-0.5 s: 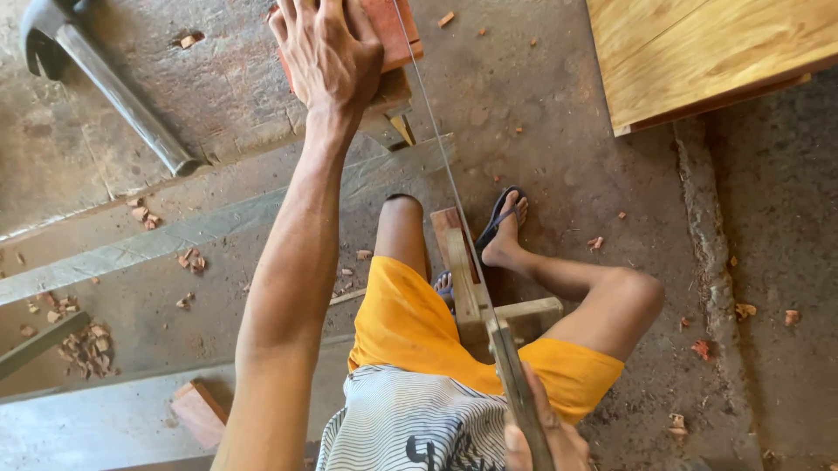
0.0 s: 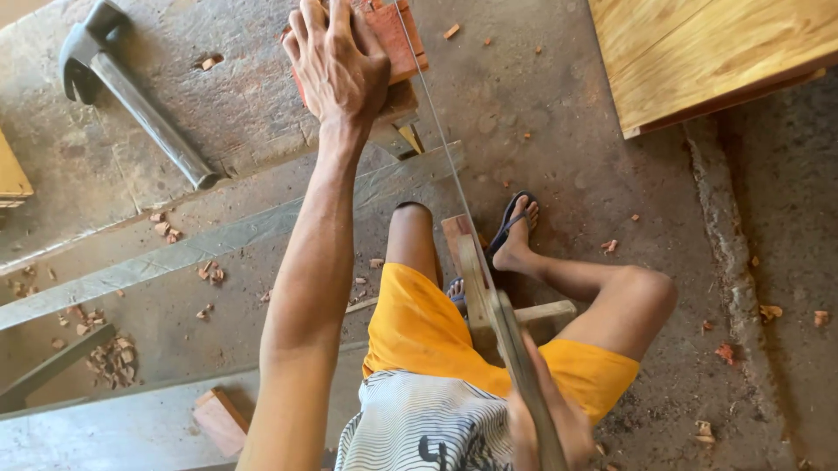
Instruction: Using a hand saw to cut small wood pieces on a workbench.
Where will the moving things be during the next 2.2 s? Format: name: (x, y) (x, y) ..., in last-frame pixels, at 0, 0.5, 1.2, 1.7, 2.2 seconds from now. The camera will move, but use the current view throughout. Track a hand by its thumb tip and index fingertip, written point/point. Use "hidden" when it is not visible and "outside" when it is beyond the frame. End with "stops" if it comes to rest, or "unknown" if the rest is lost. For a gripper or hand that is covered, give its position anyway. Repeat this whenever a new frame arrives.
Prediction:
hand saw with wooden handle: (469, 222) (442, 125) outside (435, 124) (479, 243)
right hand: (508, 374)/(527, 324) (466, 198)/(489, 148) (438, 142)/(452, 88) (463, 250)/(476, 200) (497, 357)/(516, 312)

